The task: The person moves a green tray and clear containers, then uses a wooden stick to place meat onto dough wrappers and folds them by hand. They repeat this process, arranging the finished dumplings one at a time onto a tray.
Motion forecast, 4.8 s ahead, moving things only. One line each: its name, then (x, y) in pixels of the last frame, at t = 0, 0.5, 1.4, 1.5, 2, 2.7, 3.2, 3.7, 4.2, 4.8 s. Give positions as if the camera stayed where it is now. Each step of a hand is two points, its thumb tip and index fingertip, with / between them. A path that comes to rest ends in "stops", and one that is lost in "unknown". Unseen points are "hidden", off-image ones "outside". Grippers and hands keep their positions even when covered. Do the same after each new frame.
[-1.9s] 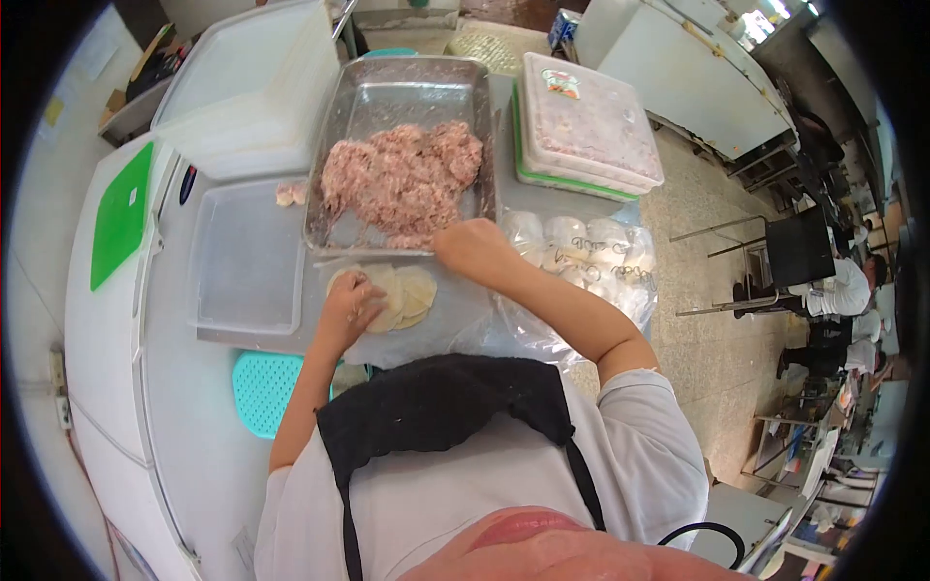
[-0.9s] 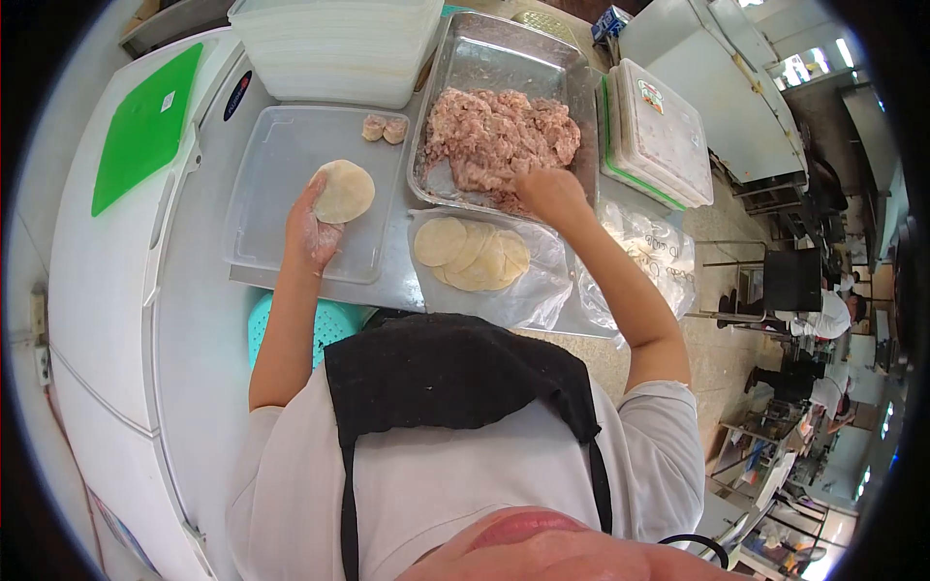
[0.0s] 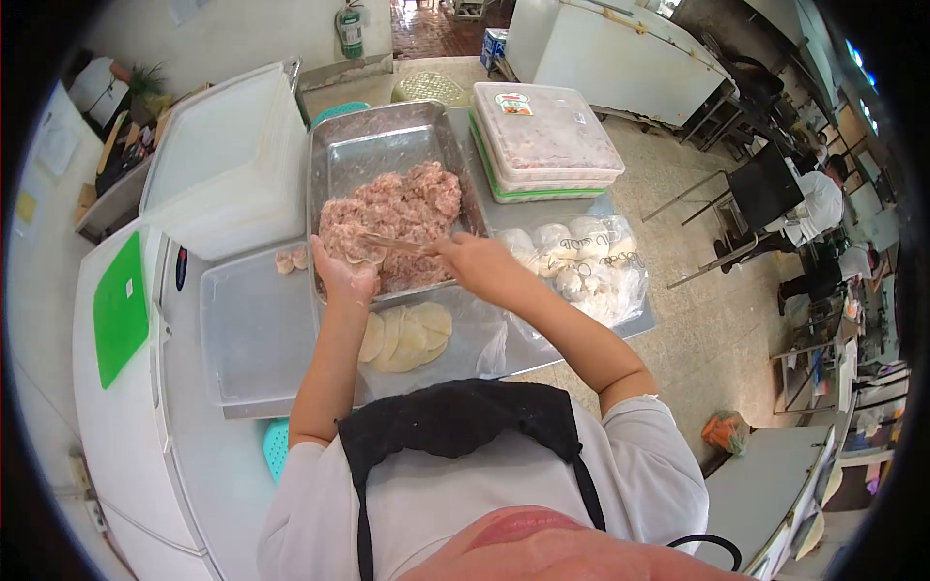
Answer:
flat wooden stick: (401, 244) (418, 229) (429, 239) (437, 242) (364, 264) (372, 264) (390, 269) (383, 279) (378, 287) (361, 253)
round dumpling wrapper: (359, 253) (361, 235) (361, 260) (359, 260) (329, 266) (252, 284) (271, 264) stops
round dumpling wrapper: hidden hidden hidden hidden hidden hidden (371, 335) (371, 335) (368, 337) (337, 258)
left hand: (313, 228)/(345, 210) (318, 224)/(340, 209) (390, 261)/(374, 255) (386, 260)/(372, 255) (349, 269)/(328, 252) (260, 292)/(254, 276) (278, 267)/(261, 245) (361, 341)/(358, 328) (349, 334)/(351, 335) (284, 243)/(322, 227)
right hand: (448, 261)/(440, 247) (455, 237)/(442, 231) (462, 232)/(457, 226) (473, 233)/(467, 227) (416, 259)/(405, 243) (397, 276)/(400, 259) (419, 266)/(439, 264) (425, 251)/(431, 251) (405, 277)/(410, 276) (381, 259)/(378, 253)

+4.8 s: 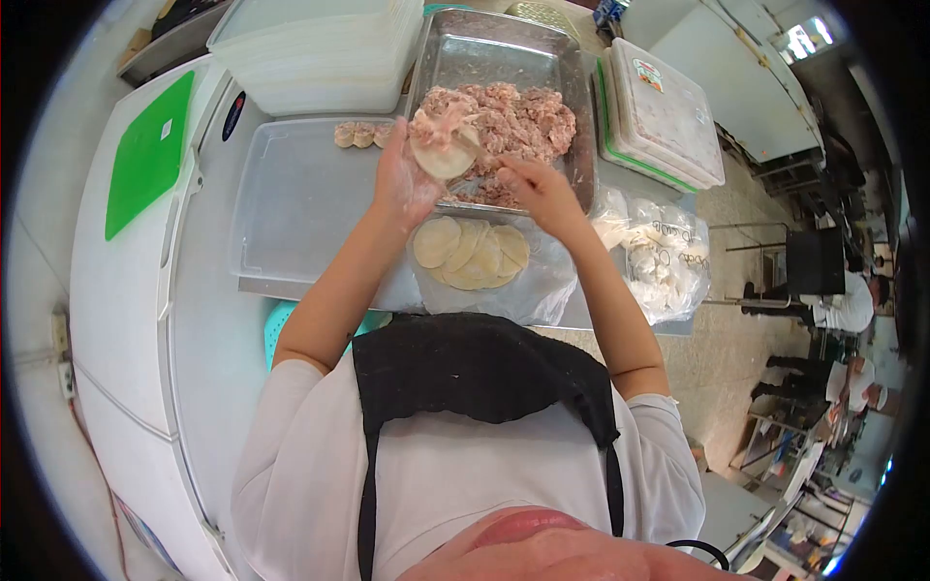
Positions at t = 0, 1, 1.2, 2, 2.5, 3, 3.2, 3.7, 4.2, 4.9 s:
flat wooden stick: (481, 153) (549, 162) (543, 180) (557, 157) (481, 166) (441, 144) (486, 157) (538, 184) (524, 190) (506, 198)
round dumpling wrapper: (443, 148) (487, 145) (489, 166) (473, 164) (433, 153) (349, 151) (319, 165) (329, 133) stops
left hand: (398, 110)/(444, 110) (511, 153)/(499, 94) (522, 187)/(528, 153) (513, 176)/(503, 128) (461, 176)/(461, 133) (355, 180)/(356, 139) (320, 176)/(320, 151) (330, 134)/(305, 101) (358, 169)/(357, 158) (435, 234)/(430, 231)
right hand: (506, 168)/(498, 159) (580, 183)/(573, 196) (579, 199)/(566, 184) (598, 175)/(590, 166) (538, 195)/(530, 179) (479, 156)/(479, 141) (508, 177)/(514, 162) (551, 204)/(552, 199) (548, 186)/(556, 190) (538, 197)/(541, 196)

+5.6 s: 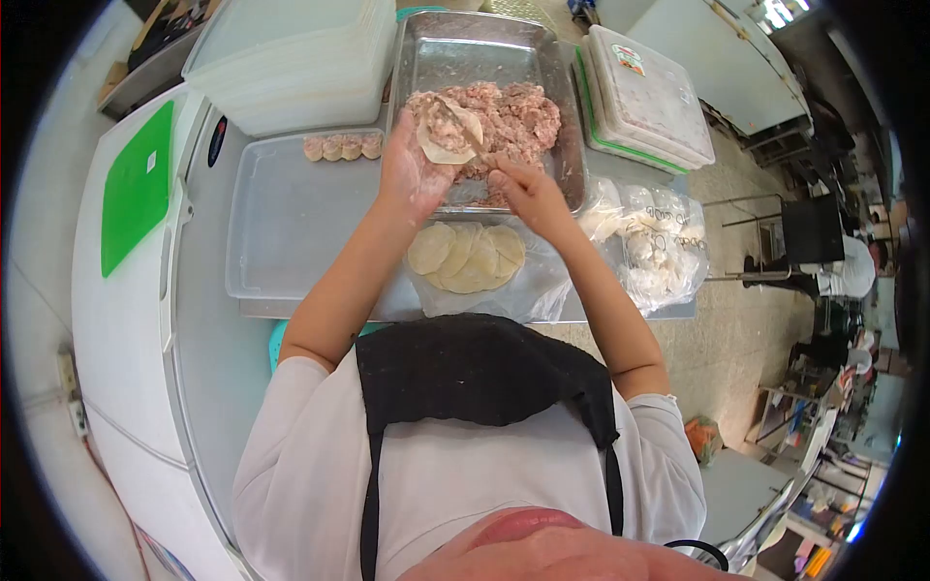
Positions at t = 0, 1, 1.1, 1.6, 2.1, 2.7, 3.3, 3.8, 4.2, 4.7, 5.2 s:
flat wooden stick: (471, 139) (526, 163) (520, 173) (504, 162) (507, 177) (390, 172) (517, 196) (548, 187) (536, 205) (533, 186) (523, 181)
round dumpling wrapper: (448, 135) (474, 158) (477, 166) (456, 165) (461, 171) (347, 169) (294, 150) (295, 161) stops
round dumpling wrapper: (430, 248) (430, 248) (430, 248) (430, 248) (430, 248) (430, 248) (430, 248) (430, 248) (430, 248) (439, 247) (423, 198)
left hand: (409, 104)/(446, 103) (509, 157)/(502, 118) (509, 180)/(509, 146) (480, 179)/(466, 164) (489, 191)/(481, 153) (376, 188)/(364, 159) (297, 150)/(274, 121) (262, 225)/(247, 200) (273, 257)/(260, 239) (442, 249)/(435, 242) (419, 179)/(426, 171)
right hand: (496, 165)/(485, 155) (580, 188)/(567, 178) (571, 193)/(557, 177) (545, 180)/(538, 170) (557, 194)/(540, 178) (442, 192)/(438, 175) (525, 205)/(524, 196) (575, 181)/(588, 188) (558, 205)/(564, 204) (556, 185)/(558, 190) (536, 180)/(533, 186)

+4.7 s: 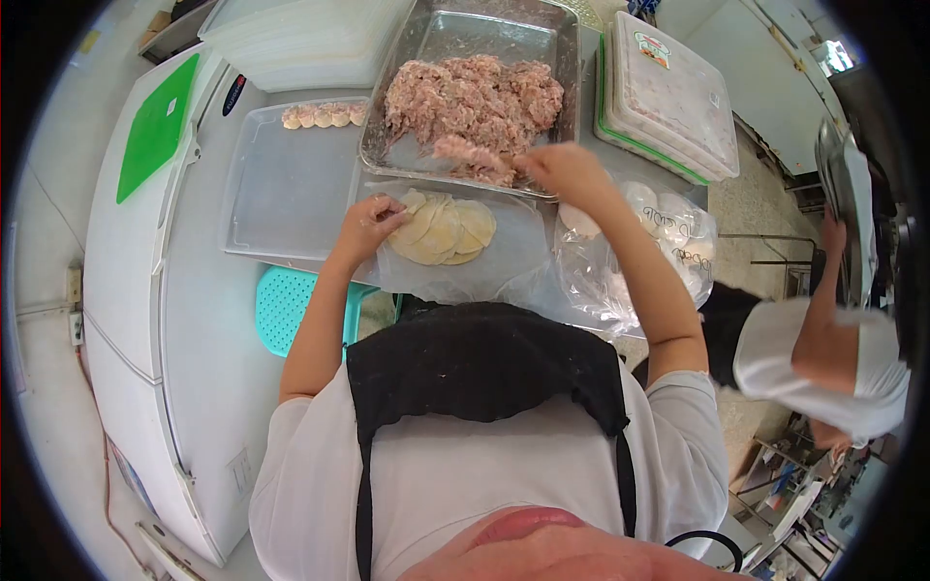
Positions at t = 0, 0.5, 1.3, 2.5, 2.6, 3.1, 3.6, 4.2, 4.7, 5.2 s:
flat wooden stick: (501, 160) (489, 153) (451, 145) (524, 141) (525, 148) (491, 130) (415, 142) (383, 129) (483, 174) (545, 177)
round dumpling wrapper: (407, 214) (383, 160) (410, 120) (443, 121) (443, 117) (441, 122) (369, 119) (281, 122) (278, 120) hidden
left hand: (404, 215)/(402, 207) (374, 139)/(388, 133) (354, 70)/(412, 73) (477, 138)/(466, 122) (467, 132)/(458, 113) (464, 139)/(455, 118) (380, 133)/(378, 95) (282, 140)/(286, 115) (281, 118)/(261, 86) (300, 129)/(289, 98)
right hand: (525, 161)/(531, 168) (499, 151)/(504, 160) (491, 175)/(493, 154) (551, 154)/(546, 147) (565, 154)/(562, 149) (549, 159)/(544, 141) (451, 168)/(445, 147) (409, 155)/(420, 142) (487, 198)/(501, 190) (571, 166)/(584, 171)

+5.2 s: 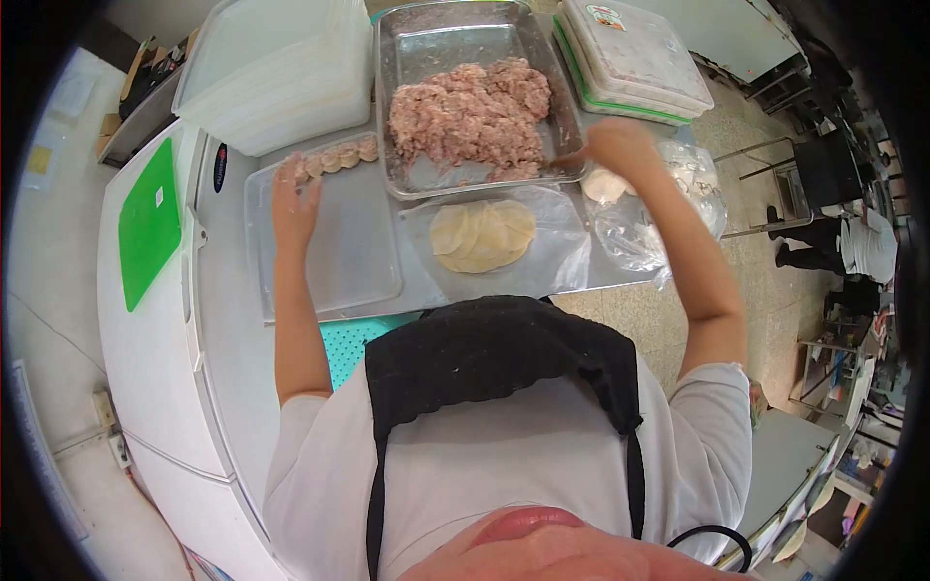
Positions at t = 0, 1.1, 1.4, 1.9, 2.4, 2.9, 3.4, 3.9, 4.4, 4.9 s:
flat wooden stick: (568, 158) (542, 140) (489, 176) (465, 135) (495, 130) (539, 135) (532, 117) (551, 114) (575, 128) (479, 152)
round dumpling wrapper: (450, 231) (433, 223) (384, 204) (425, 115) (442, 131) (497, 140) (460, 140) (480, 104) (477, 124) (417, 171)
left hand: (317, 178)/(296, 149) (408, 206)/(415, 201) (361, 191)/(367, 178) (366, 100)/(413, 82) (392, 92)/(433, 87) (526, 139)/(528, 102) (482, 128)/(474, 128) (456, 65)/(491, 69) (511, 133)/(489, 84) (437, 182)/(438, 156)
right hand: (588, 143)/(599, 144) (575, 134)/(580, 137) (516, 171)/(528, 173) (490, 145)/(479, 136) (544, 147)/(538, 135) (588, 145)/(573, 143) (568, 120)/(560, 115) (588, 126)/(574, 108) (606, 134)/(592, 130) (536, 158)/(530, 140)

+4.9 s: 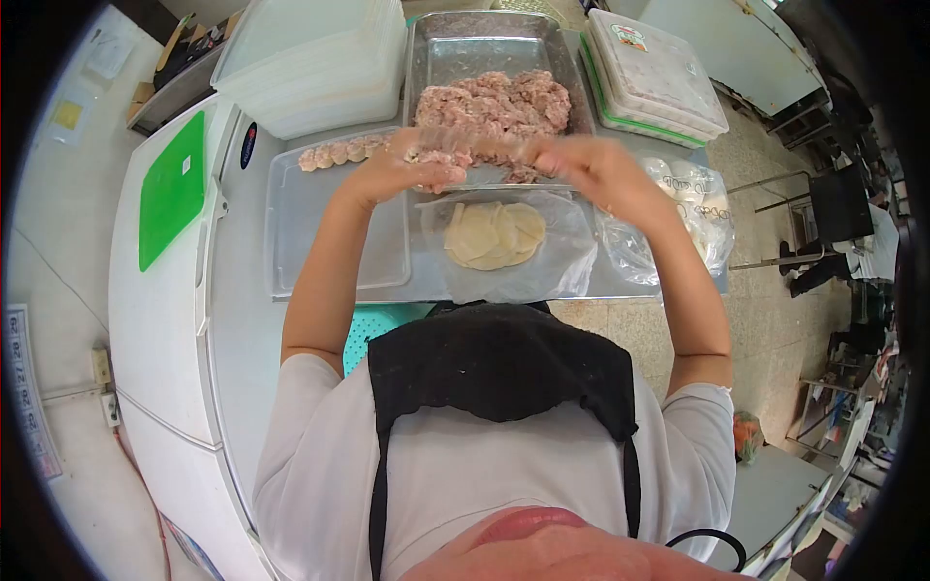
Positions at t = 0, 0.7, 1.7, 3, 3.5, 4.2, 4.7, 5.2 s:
flat wooden stick: (494, 147) (366, 164) (487, 174) (572, 161) (535, 173) (511, 148) (524, 136) (557, 145)
round dumpling wrapper: (436, 160) (324, 164) (295, 161) stops
round dumpling wrapper: hidden hidden hidden (487, 221) (432, 202) (459, 137) (469, 128) (507, 138)
left hand: (453, 171)/(457, 149) (350, 179)/(354, 155) (301, 162)/(283, 132) (480, 226)/(479, 220) (404, 188)/(422, 170) (404, 100)/(459, 100) (431, 86)/(462, 86) (529, 153)/(524, 126)
right hand: (546, 155)/(542, 141) (415, 177)/(416, 156) (501, 197)/(505, 189) (592, 151)/(593, 153) (561, 171)/(560, 172) (534, 158)/(532, 143) (567, 145)/(557, 135) (601, 157)/(581, 146)

